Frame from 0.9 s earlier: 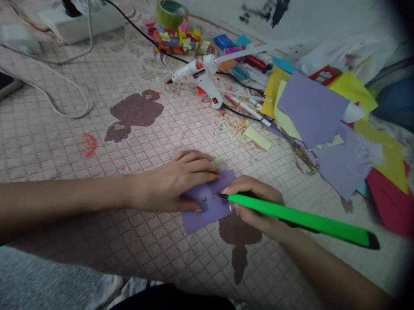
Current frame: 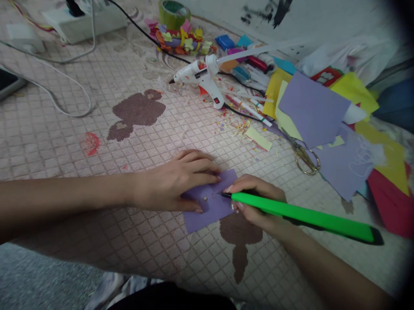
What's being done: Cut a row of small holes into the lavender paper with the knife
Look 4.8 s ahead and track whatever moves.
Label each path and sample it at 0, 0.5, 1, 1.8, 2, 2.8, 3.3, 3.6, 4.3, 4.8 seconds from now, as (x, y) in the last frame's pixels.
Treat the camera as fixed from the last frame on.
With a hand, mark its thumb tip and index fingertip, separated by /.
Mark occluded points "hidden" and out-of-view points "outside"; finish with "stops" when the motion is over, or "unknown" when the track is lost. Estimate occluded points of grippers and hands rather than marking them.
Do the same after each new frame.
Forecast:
green and black utility knife: (300, 215) (300, 222) (302, 212) (315, 213) (315, 211) (305, 202) (298, 203) (295, 202) (296, 207) (302, 211)
small lavender paper card with holes: (208, 201) (208, 201) (208, 202) (208, 201) (206, 201) (211, 193) (212, 198) stops
left hand: (204, 208)/(221, 185) (204, 208)/(220, 186) (204, 208)/(220, 186) (223, 179)/(237, 176) (225, 182)/(234, 177) (214, 166)/(218, 159) (211, 182)/(220, 168) stops
right hand: (236, 198)/(229, 195) (236, 200)/(226, 197) (238, 197)/(229, 195) (246, 196)/(244, 195) (248, 199)/(246, 194) (237, 189)/(229, 183) (233, 194)/(227, 189) (232, 195)/(225, 190) (231, 196)/(222, 191) (233, 195)/(227, 192)

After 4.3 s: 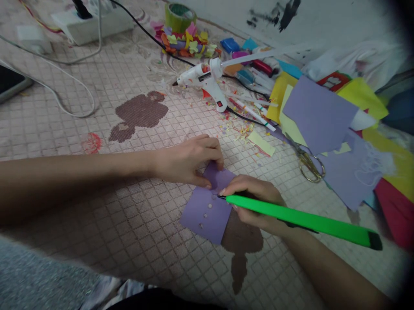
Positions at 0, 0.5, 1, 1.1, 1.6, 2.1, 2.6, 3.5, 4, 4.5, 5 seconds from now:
green and black utility knife: (299, 219) (305, 223) (302, 224) (302, 224) (304, 230) (305, 231) (306, 245) (307, 221) (309, 232) (304, 233) (301, 232)
left hand: (211, 186)/(220, 173) (212, 185)/(220, 172) (212, 186)/(221, 173) (212, 185)/(221, 172) (211, 185)/(221, 173) (212, 185)/(220, 172) (213, 186)/(221, 173) (213, 186)/(218, 170) (211, 170)/(209, 166) (212, 186)/(225, 176) (211, 186)/(225, 175)
right hand: (232, 202)/(222, 198) (233, 201)/(227, 198) (233, 200)/(226, 198) (234, 201)/(226, 198) (235, 202)/(226, 199) (234, 202)/(226, 198) (231, 205)/(223, 201) (239, 197)/(235, 193) (237, 204)/(230, 200) (237, 206)/(225, 203) (235, 206)/(224, 203)

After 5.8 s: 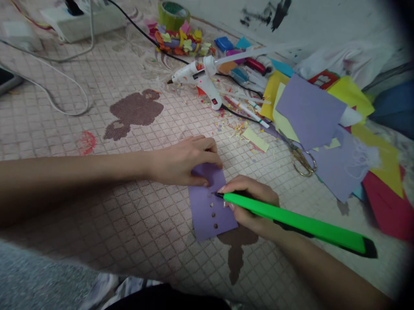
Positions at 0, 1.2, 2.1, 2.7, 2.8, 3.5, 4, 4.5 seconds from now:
green and black utility knife: (295, 220) (295, 221) (297, 222) (296, 236) (299, 229) (304, 216) (305, 223) (308, 221)
left hand: (208, 181)/(221, 171) (208, 181)/(220, 171) (209, 182)/(220, 171) (208, 183)/(221, 171) (208, 182)/(221, 171) (204, 183)/(212, 176) (205, 189)/(220, 177) (207, 185)/(212, 174)
right hand: (231, 201)/(221, 196) (231, 200)/(220, 196) (230, 200)/(221, 196) (228, 205)/(219, 198) (230, 202)/(223, 197) (237, 195)/(232, 190) stops

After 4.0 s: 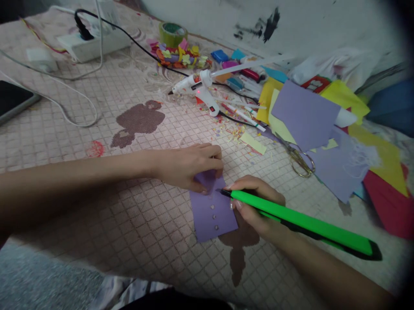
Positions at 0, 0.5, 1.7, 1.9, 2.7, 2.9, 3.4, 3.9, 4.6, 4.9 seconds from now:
green and black utility knife: (300, 220) (303, 219) (293, 229) (292, 228) (288, 228) (288, 228) (293, 228) (289, 230) (296, 227) (291, 227)
small lavender paper card with holes: (212, 203) (210, 202) (203, 204) stops
left hand: (206, 191)/(220, 179) (208, 188)/(213, 177) (205, 183)/(204, 175) (203, 187)/(206, 176) (203, 187)/(206, 176) (203, 187)/(206, 175) (202, 187)/(205, 176) (202, 187)/(204, 176) (205, 178)/(199, 177) (202, 176)/(197, 177)
right hand: (236, 199)/(230, 192) (237, 198)/(232, 193) (226, 205)/(217, 200) (226, 206)/(217, 201) (224, 206)/(214, 200) (224, 207)/(213, 201) (225, 206)/(218, 200) (224, 207)/(215, 201) (227, 205)/(222, 197) (225, 205)/(218, 200)

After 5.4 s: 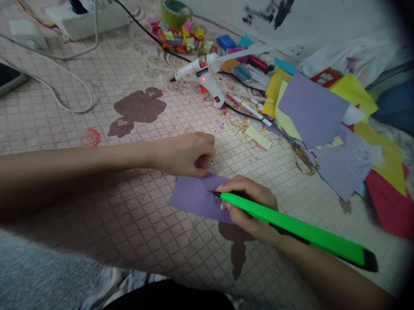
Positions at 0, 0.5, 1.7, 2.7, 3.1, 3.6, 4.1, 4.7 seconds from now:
green and black utility knife: (294, 226) (291, 224) (291, 227) (294, 227) (293, 231) (309, 207) (304, 193) (301, 187)
small lavender paper card with holes: (204, 198) (205, 198) (204, 197) (204, 197) (205, 197) (212, 186) (215, 184) (216, 183)
left hand: (202, 170)/(199, 170) (202, 171)/(199, 171) (202, 170)/(197, 170) (200, 174)/(193, 172) (201, 174)/(193, 172) (213, 163)/(203, 163) (216, 188)/(220, 169) (219, 178)/(218, 176)
right hand: (226, 201)/(218, 195) (224, 202)/(216, 195) (224, 203)/(217, 196) (227, 202)/(217, 196) (226, 202)/(216, 197) (242, 187)/(240, 180) (246, 177)/(243, 169) (248, 176)/(246, 169)

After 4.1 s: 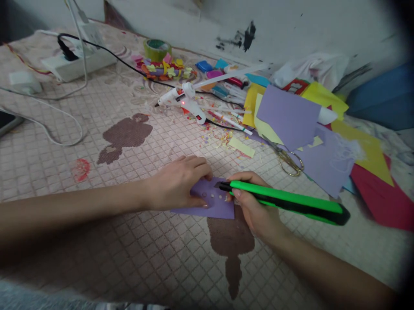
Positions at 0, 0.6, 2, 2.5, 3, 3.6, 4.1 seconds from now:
green and black utility knife: (285, 199) (281, 194) (278, 195) (282, 195) (285, 195) (287, 183) (285, 182)
left hand: (206, 202)/(208, 183) (207, 192)/(207, 191) (152, 309)/(160, 307) unknown
right hand: (232, 188)/(229, 181) (233, 187)/(231, 181) (233, 187)/(232, 182) (232, 187)/(232, 181) (233, 187)/(231, 181) (241, 173)/(241, 168) (239, 174)/(239, 168)

